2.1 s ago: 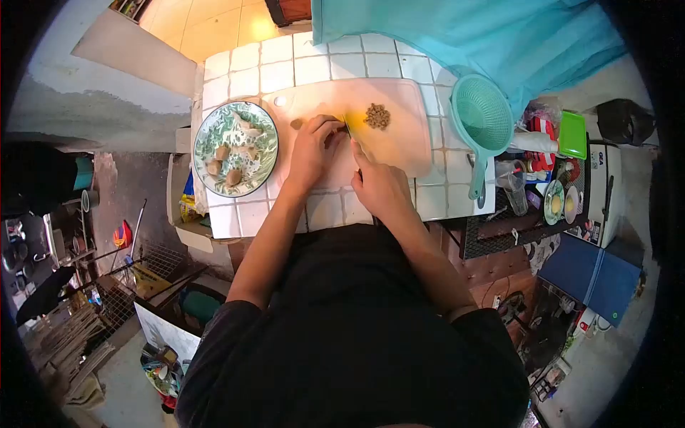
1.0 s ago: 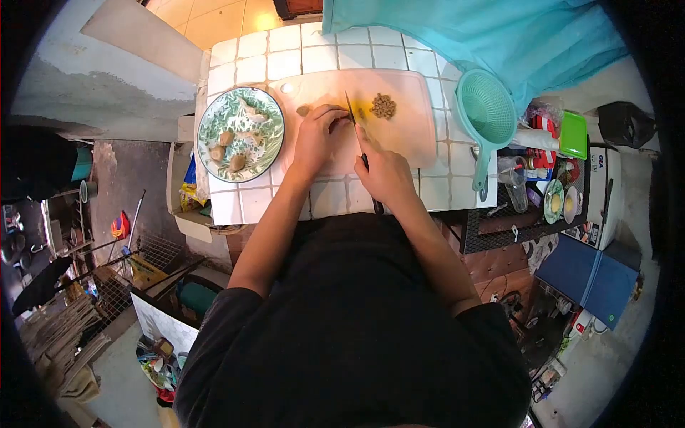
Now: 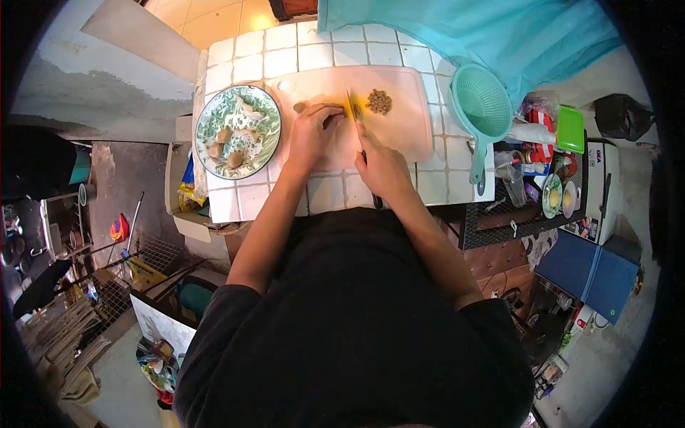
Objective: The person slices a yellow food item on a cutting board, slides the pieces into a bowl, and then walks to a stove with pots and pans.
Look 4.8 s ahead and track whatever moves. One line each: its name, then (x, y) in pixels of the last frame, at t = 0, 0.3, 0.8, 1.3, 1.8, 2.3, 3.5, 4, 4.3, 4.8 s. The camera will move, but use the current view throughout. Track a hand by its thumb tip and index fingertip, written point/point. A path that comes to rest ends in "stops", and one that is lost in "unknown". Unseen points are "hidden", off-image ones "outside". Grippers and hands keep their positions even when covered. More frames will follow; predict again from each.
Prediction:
black-handled kitchen knife: (362, 140) (354, 142) (353, 139) (354, 142) (352, 143) (362, 155) (384, 141) (387, 147) (380, 146) (376, 144)
brown food slice: (338, 116) (339, 115) (338, 117) (338, 118) (336, 119) (335, 115) (340, 108) (352, 103) stops
left hand: (339, 117)/(340, 110) (339, 117)/(340, 110) (338, 116)/(337, 111) (337, 118)/(337, 112) (336, 118)/(336, 111) (337, 116)/(336, 110) (335, 110)/(338, 100) (347, 102)/(348, 97) (340, 97)/(343, 90) (345, 102)/(344, 97)
right hand: (359, 154)/(361, 120) (351, 156)/(353, 120) (350, 154)/(350, 122) (352, 155)/(355, 121) (349, 156)/(350, 123) (364, 170)/(361, 138) (381, 152)/(382, 122) (383, 159)/(387, 129) (378, 157)/(380, 127) (374, 154)/(372, 125)

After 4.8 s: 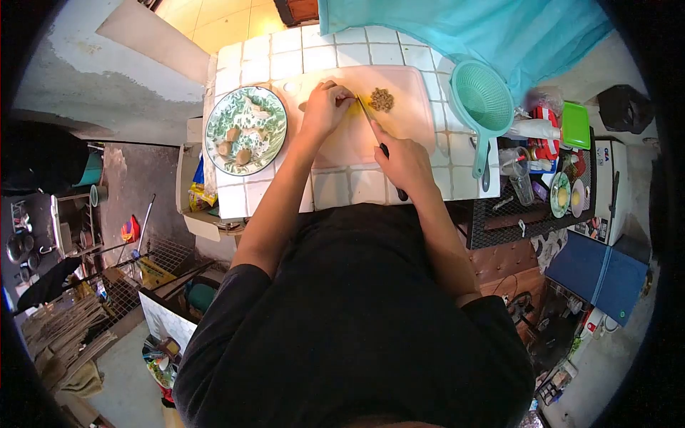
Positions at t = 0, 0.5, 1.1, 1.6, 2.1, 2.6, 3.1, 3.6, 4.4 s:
brown food slice: (352, 101) (351, 101) (347, 99) (346, 99) (348, 100) (338, 106) (353, 111) stops
left hand: (349, 101)/(347, 96) (349, 100)/(349, 95) (344, 97)/(345, 93) (343, 98)/(343, 95) (346, 99)/(345, 96) (333, 106)/(335, 96) (346, 114)/(347, 108) stops

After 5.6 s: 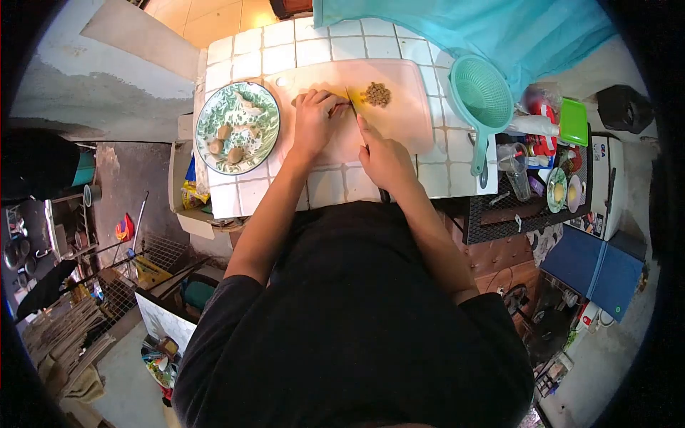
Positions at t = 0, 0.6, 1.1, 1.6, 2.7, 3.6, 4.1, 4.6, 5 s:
black-handled kitchen knife: (364, 139) (366, 140) (370, 139) (364, 141) (373, 137) (364, 138) (362, 135) (378, 148) (375, 136)
left hand: (344, 108)/(345, 101) (342, 108)/(343, 102) (342, 108)/(343, 102) (341, 108)/(343, 101) (340, 106)/(342, 101) (339, 106)/(340, 100) (338, 104)/(339, 99) (323, 102)/(329, 91) (320, 111)/(318, 101)
right hand: (365, 149)/(362, 116) (365, 151)/(364, 115) (368, 150)/(368, 115) (363, 153)/(363, 118) (370, 146)/(367, 115) (363, 151)/(362, 119) (363, 144)/(359, 115) (377, 158)/(377, 124) (374, 149)/(371, 119)

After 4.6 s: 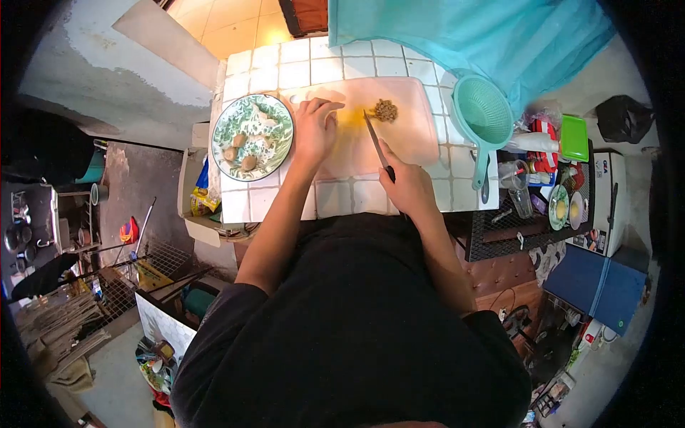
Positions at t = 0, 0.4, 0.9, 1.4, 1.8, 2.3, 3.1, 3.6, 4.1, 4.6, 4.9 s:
black-handled kitchen knife: (384, 162) (382, 150) (386, 160) (385, 148) (387, 150) (381, 149) (378, 151) (374, 152) (377, 151) (371, 153) (374, 147)
brown food slice: hidden (329, 123) (327, 122) (351, 114) (358, 116) (356, 118) (357, 118) (355, 118) stops
left hand: (334, 117)/(341, 107) (331, 125)/(330, 116) (331, 128)/(331, 121) (350, 113)/(352, 104) (355, 119)/(357, 112) (353, 120)/(358, 115) (354, 121)/(356, 115) (354, 121)/(356, 115) (356, 119)/(355, 116) (353, 120)/(354, 115) (348, 121)/(351, 117)
right hand: (383, 171)/(384, 139) (381, 163)/(378, 135) (386, 170)/(386, 142) (386, 160)/(386, 133) (388, 163)/(388, 136) (380, 162)/(381, 130) (376, 162)/(376, 129) (371, 164)/(371, 130) (375, 161)/(375, 129) (369, 161)/(366, 131) (371, 158)/(370, 126)

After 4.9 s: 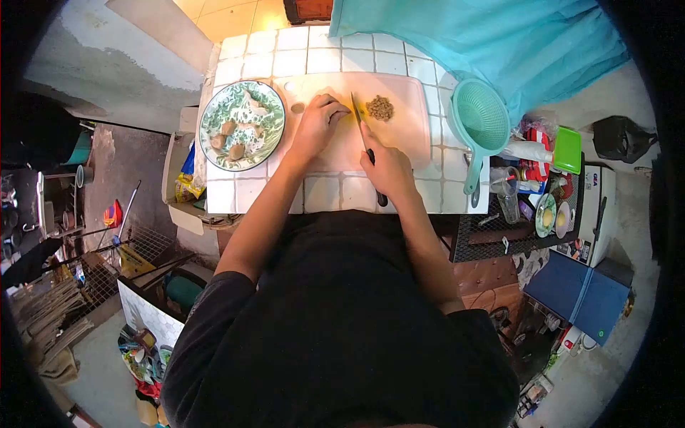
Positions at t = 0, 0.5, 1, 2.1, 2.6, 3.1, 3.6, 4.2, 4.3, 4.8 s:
black-handled kitchen knife: (367, 143) (365, 147) (368, 149) (373, 150) (381, 155) (391, 154) (378, 149) (380, 152) (382, 150) (372, 148)
brown food slice: hidden hidden hidden hidden hidden hidden (321, 117) (326, 111) (340, 109) (350, 109)
left hand: (342, 114)/(346, 111) (343, 113)/(345, 109) (343, 114)/(346, 109) (326, 121)/(327, 109) (362, 107)/(362, 100) (353, 109)/(358, 100) (314, 122)/(317, 112) (326, 115)/(325, 111) (334, 111)/(334, 105) (350, 114)/(351, 106)
right hand: (363, 154)/(365, 122) (364, 159)/(364, 127) (367, 160)/(363, 131) (370, 161)/(372, 128) (378, 168)/(381, 135) (388, 166)/(392, 135) (376, 160)/(377, 130) (377, 162)/(379, 132) (378, 161)/(380, 131) (370, 160)/(373, 131)

